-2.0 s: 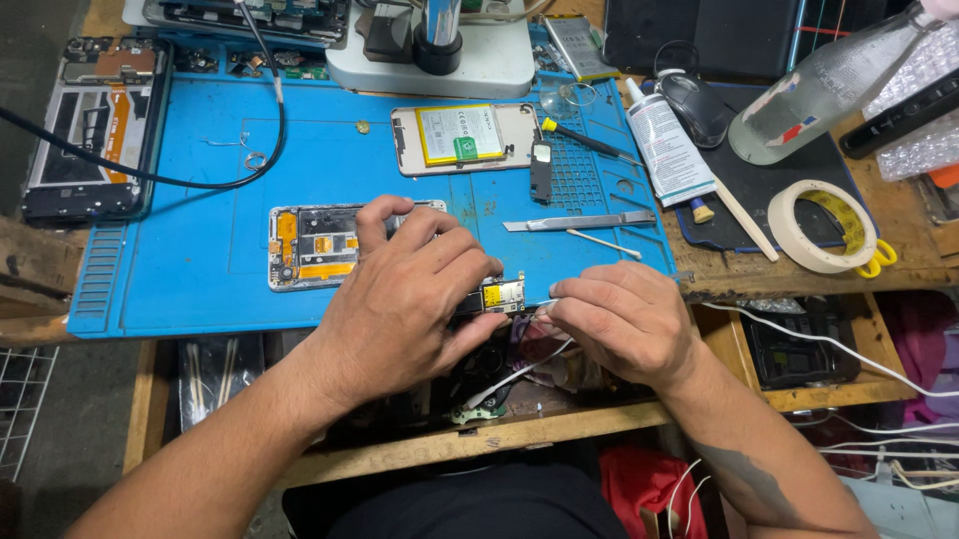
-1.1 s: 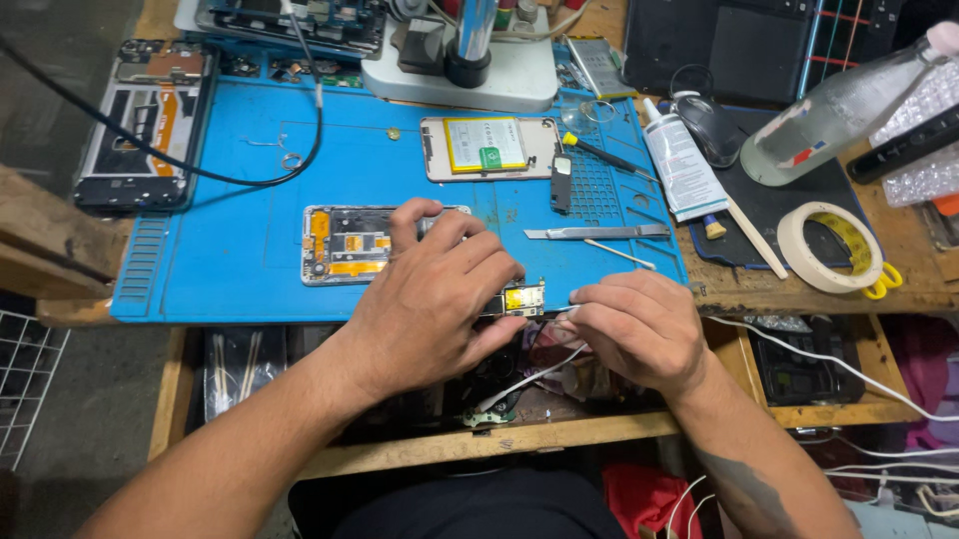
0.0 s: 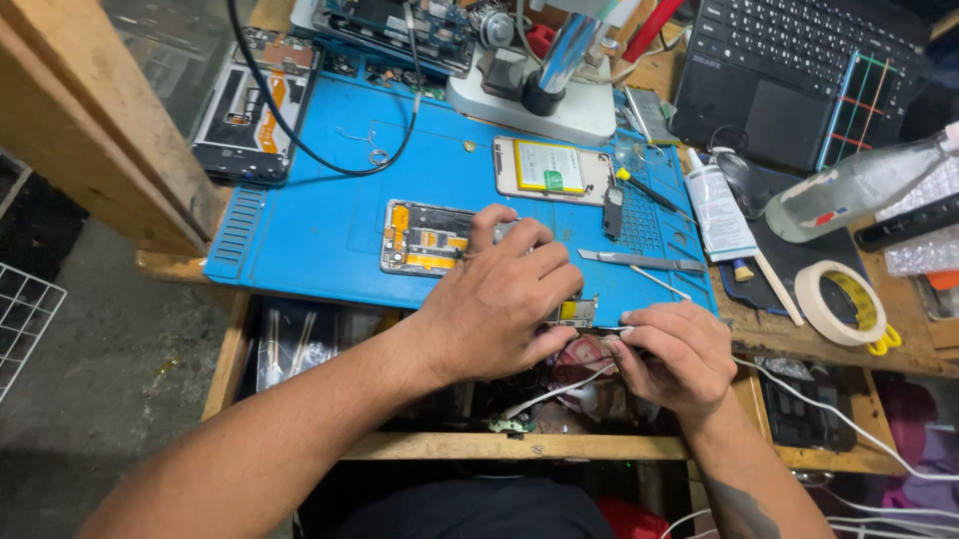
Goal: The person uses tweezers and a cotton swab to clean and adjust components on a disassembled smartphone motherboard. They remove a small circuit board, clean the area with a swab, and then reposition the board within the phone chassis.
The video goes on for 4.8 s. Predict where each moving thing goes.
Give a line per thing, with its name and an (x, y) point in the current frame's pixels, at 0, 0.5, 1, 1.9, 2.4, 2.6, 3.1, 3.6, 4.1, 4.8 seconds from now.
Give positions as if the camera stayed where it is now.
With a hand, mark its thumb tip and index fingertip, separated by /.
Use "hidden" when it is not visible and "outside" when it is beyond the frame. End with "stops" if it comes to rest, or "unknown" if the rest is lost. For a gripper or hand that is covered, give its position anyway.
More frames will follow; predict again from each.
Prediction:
metal tweezers: (620, 328) (618, 328) (619, 326) (619, 324) (618, 324) (618, 324) (616, 323) (658, 289) (628, 323) (624, 325)
right hand: (611, 329)/(630, 327) (611, 330)/(628, 328) (612, 326)/(629, 328) (612, 326)/(629, 327) (613, 326)/(628, 327) (610, 328)/(627, 326) (608, 329)/(625, 324) (646, 297)/(669, 294) (616, 330)/(636, 325) (614, 327)/(634, 327)

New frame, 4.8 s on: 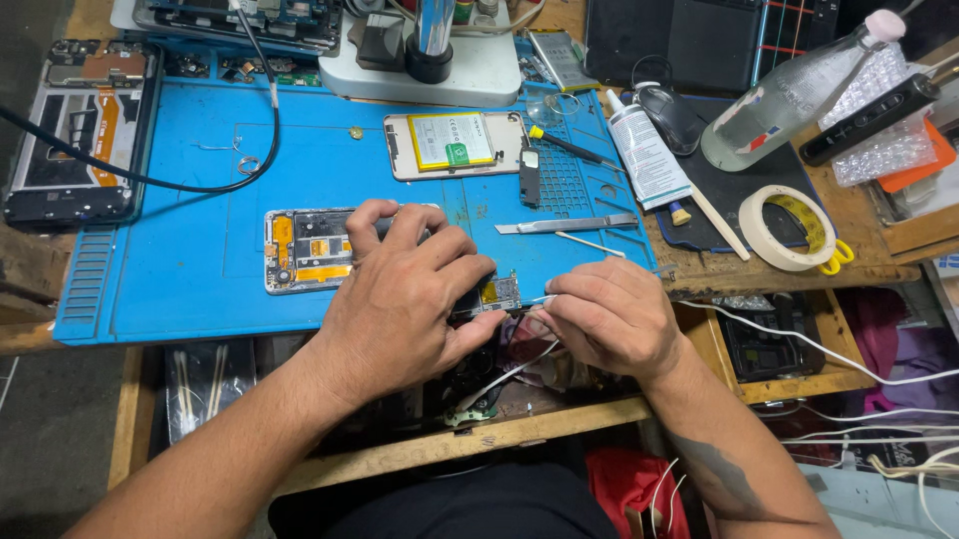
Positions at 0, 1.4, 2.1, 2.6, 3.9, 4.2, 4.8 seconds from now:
left hand: (498, 326)/(487, 275) (511, 326)/(469, 291) (511, 326)/(468, 291) (509, 329)/(468, 290) (502, 323)/(488, 280) stops

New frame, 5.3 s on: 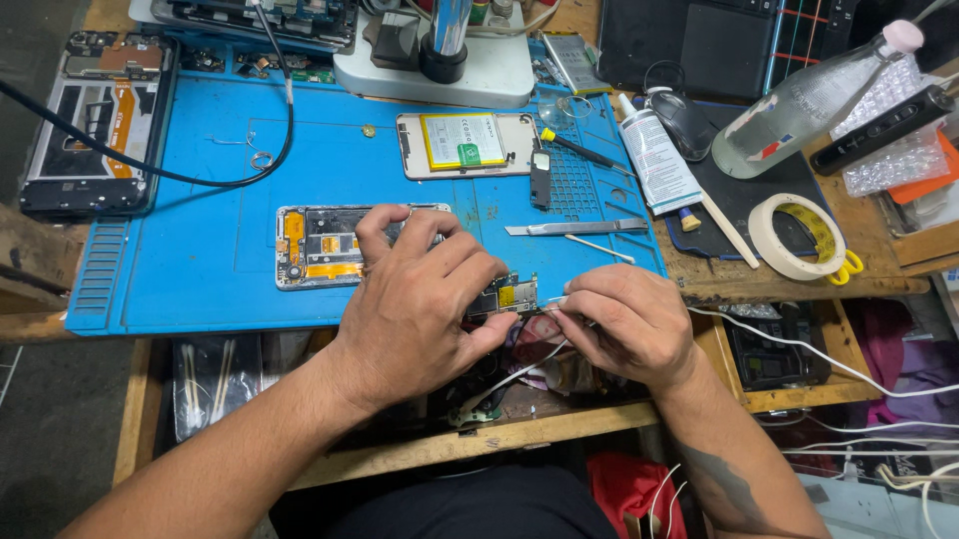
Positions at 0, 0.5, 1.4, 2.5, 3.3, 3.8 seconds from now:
metal tweezers: (559, 301) (559, 300) (559, 301) (560, 303) (589, 298) (566, 310)
left hand: (509, 322)/(496, 278) (511, 324)/(499, 283) (510, 325)/(500, 288) (511, 328)/(496, 288) (475, 333)/(465, 276) (484, 333)/(481, 273)
right hand: (555, 306)/(569, 296) (555, 306)/(568, 296) (556, 306)/(567, 299) (557, 308)/(568, 302) (583, 304)/(603, 298) (565, 308)/(574, 309)

